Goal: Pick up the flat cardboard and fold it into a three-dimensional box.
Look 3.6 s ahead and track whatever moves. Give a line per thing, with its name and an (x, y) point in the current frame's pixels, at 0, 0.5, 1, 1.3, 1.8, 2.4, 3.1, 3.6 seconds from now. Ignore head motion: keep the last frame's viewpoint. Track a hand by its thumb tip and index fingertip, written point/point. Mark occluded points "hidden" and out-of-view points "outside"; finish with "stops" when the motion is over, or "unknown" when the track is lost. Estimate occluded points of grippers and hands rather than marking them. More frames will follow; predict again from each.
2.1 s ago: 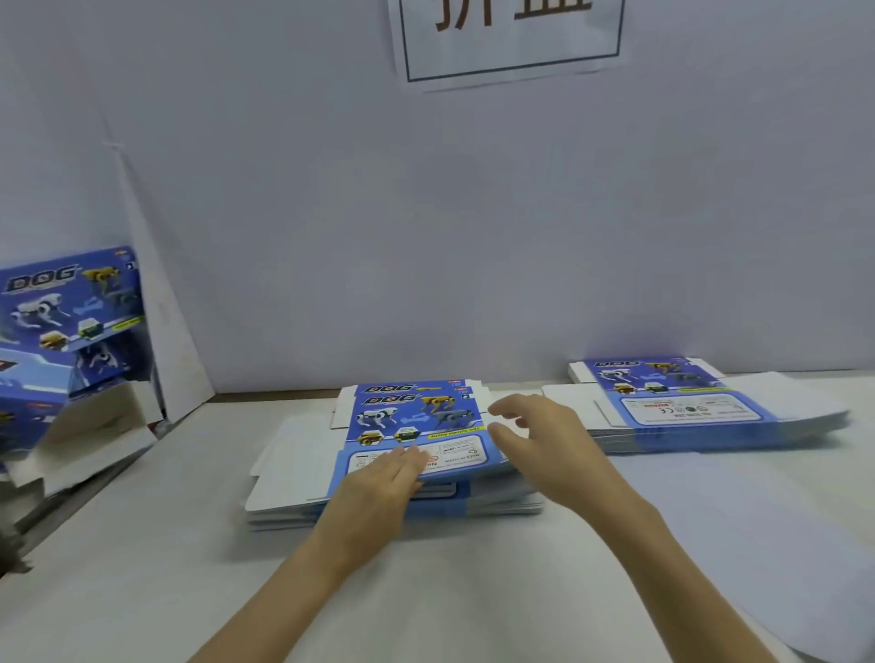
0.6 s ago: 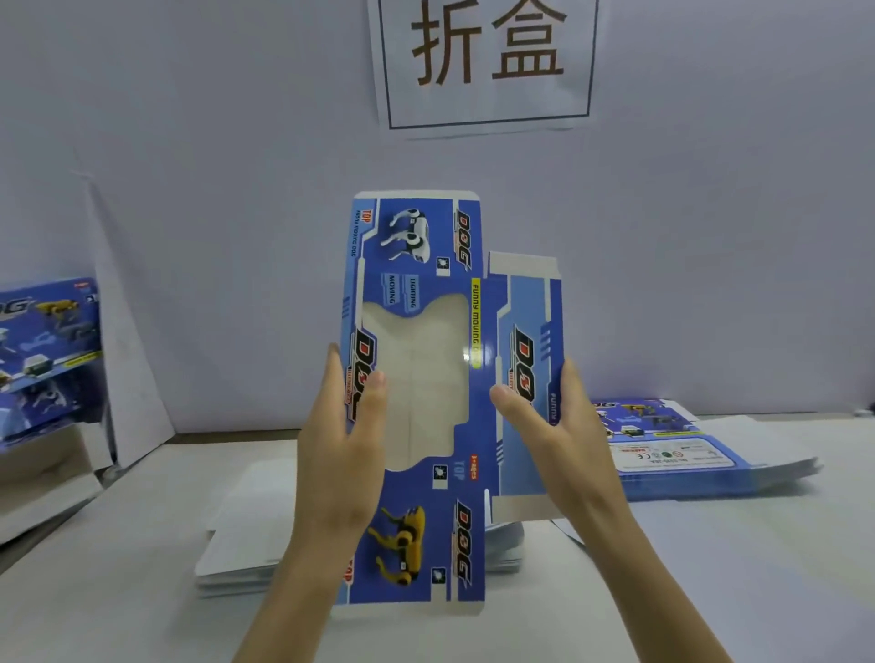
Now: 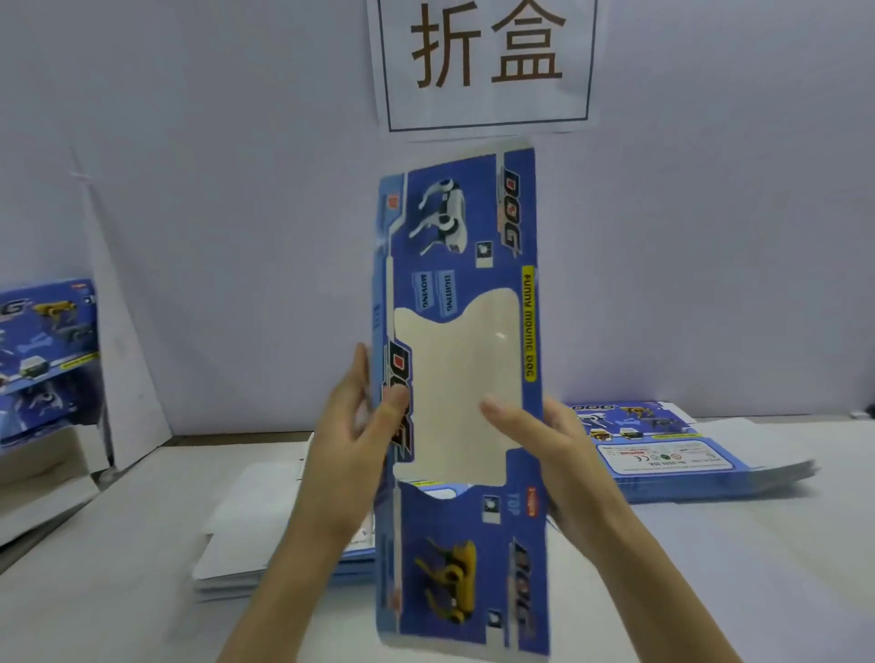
blue DOG toy box: (458, 399) (462, 408) (466, 411) (470, 393) (472, 390) (475, 391) (466, 426) (464, 414)
left hand: (412, 388)/(381, 332) (430, 444)/(390, 364) (404, 416)/(371, 376) (401, 410)/(379, 368) (384, 403)/(379, 375) (390, 399)/(381, 370) (382, 397)/(389, 395) (392, 387)/(356, 352)
right hand: (481, 407)/(465, 391) (504, 402)/(490, 403) (508, 401)/(499, 396) (520, 399)/(509, 377) (525, 400)/(518, 378) (531, 395)/(527, 378) (508, 419)/(496, 398) (524, 399)/(507, 381)

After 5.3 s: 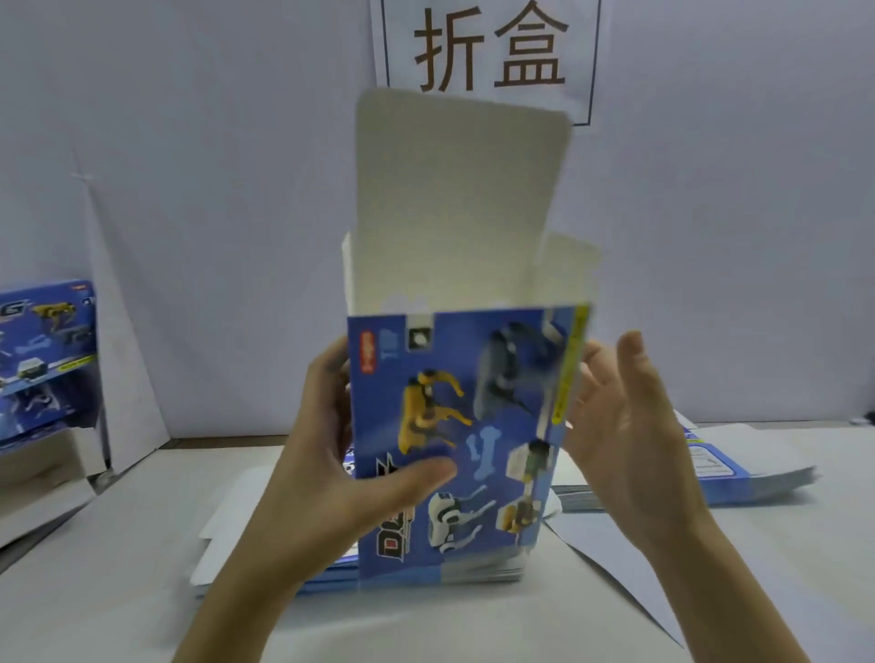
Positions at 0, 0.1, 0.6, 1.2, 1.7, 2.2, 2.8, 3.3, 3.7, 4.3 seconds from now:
blue DOG toy box: (458, 403) (501, 374) (498, 381) (493, 413) (474, 409) (489, 418) (485, 392) (444, 411) (461, 419) (450, 412)
left hand: (455, 489)/(392, 343) (477, 506)/(394, 342) (461, 482)/(400, 354) (458, 491)/(426, 355) (437, 486)/(407, 347) (444, 485)/(421, 355) (416, 357)/(440, 339) (358, 423)/(367, 453) (370, 411)/(366, 467) (385, 390)/(390, 427)

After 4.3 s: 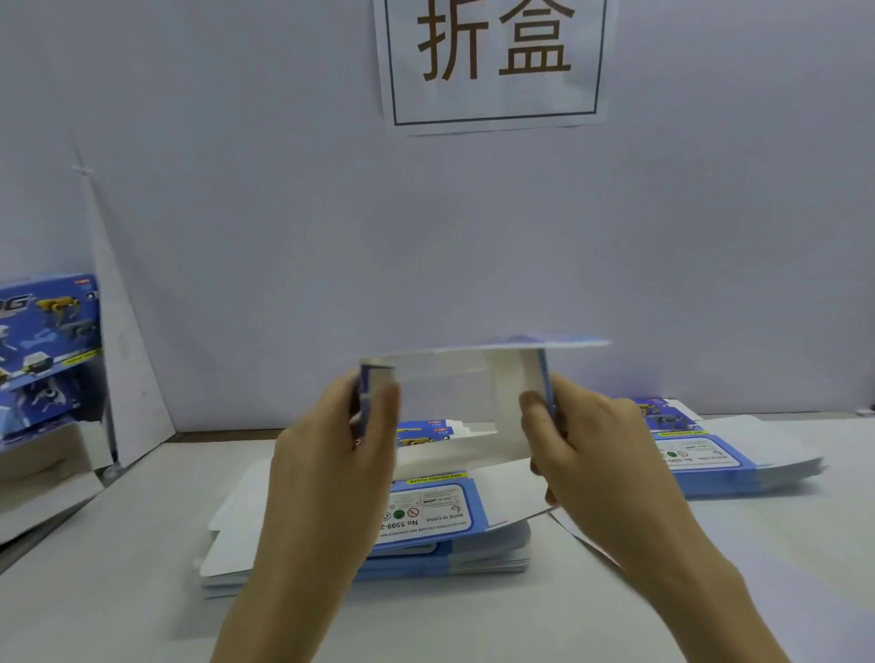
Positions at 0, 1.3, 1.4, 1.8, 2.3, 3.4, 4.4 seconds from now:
left hand: (393, 381)/(397, 418) (469, 481)/(379, 322) (458, 495)/(404, 327) (457, 514)/(421, 335) (473, 501)/(393, 306) (466, 506)/(417, 317) (460, 523)/(429, 336)
right hand: (530, 388)/(545, 431) (555, 345)/(558, 414) (599, 326)/(587, 360) (592, 362)/(590, 377) (574, 369)/(544, 372) (632, 340)/(628, 313) (629, 346)/(601, 342)

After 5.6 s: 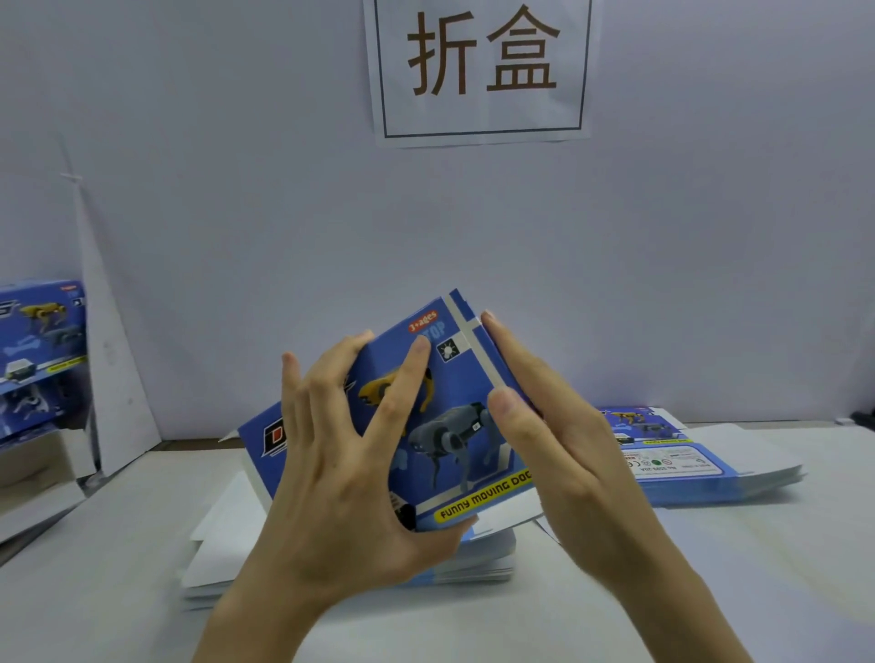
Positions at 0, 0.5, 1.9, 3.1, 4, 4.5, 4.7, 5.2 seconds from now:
blue DOG toy box: (410, 417) (419, 423) (438, 355) (479, 461) (452, 448) (457, 456) (456, 464) (450, 460)
left hand: (480, 509)/(417, 338) (478, 518)/(427, 334) (325, 377)/(270, 374) (451, 488)/(387, 339) (421, 464)/(354, 335) (427, 462)/(393, 366) (429, 470)/(388, 383) (421, 471)/(375, 391)
right hand: (492, 390)/(474, 310) (457, 461)/(458, 328) (510, 414)/(565, 325) (552, 383)/(522, 383) (544, 398)/(525, 368) (541, 403)/(524, 386) (538, 406)/(535, 403) (529, 403)/(541, 422)

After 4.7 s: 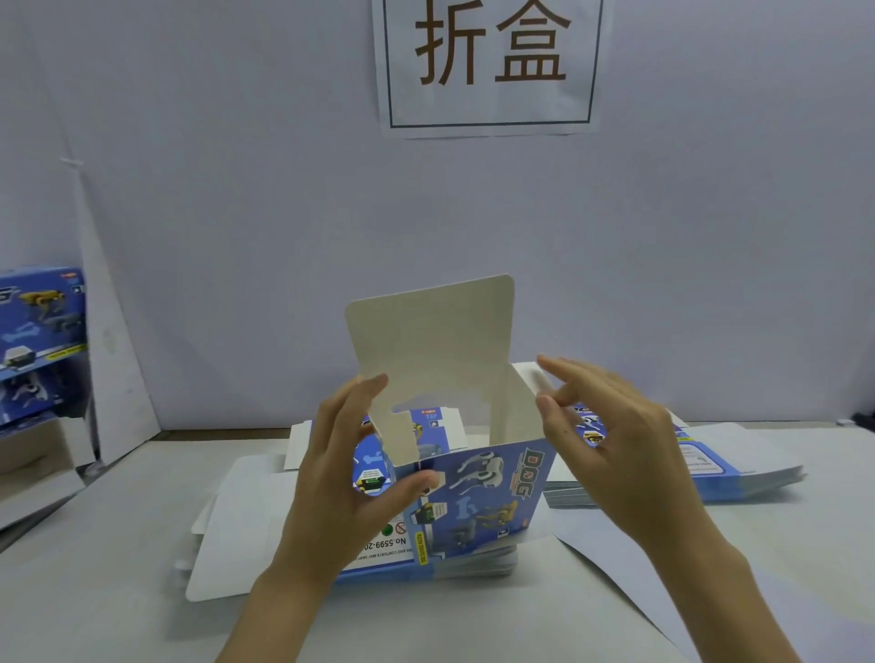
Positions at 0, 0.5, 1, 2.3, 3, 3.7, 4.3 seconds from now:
blue DOG toy box: (461, 458) (455, 454) (472, 457) (476, 435) (434, 427) (453, 447) (468, 456)
left hand: (434, 464)/(393, 375) (426, 464)/(381, 383) (394, 423)/(388, 388) (449, 417)/(361, 320) (470, 526)/(361, 339) (460, 535)/(387, 366) (475, 556)/(405, 379)
right hand: (544, 401)/(541, 399) (535, 398)/(547, 417) (551, 390)/(561, 413) (548, 399)/(579, 362) (576, 356)/(574, 346) (533, 418)/(521, 422) (560, 394)/(564, 369)

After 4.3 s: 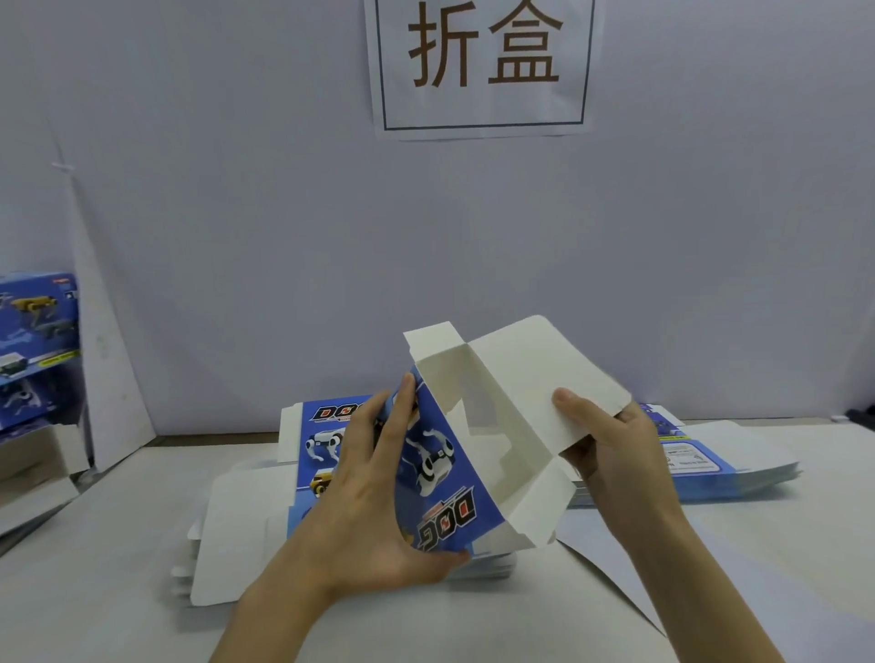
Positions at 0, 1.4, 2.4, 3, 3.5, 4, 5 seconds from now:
blue DOG toy box: (465, 458) (471, 462) (396, 407) (424, 409) (426, 411) (423, 418) (415, 391)
left hand: (473, 558)/(401, 381) (480, 568)/(430, 396) (448, 447)/(320, 340) (395, 418)/(403, 412) (388, 413)/(387, 441) (379, 417)/(387, 432) (350, 465)/(347, 378)
right hand: (556, 394)/(560, 369) (585, 370)/(571, 352) (484, 482)/(479, 367) (479, 482)/(480, 384) (478, 449)/(489, 380) (471, 452)/(477, 390) (435, 472)/(440, 397)

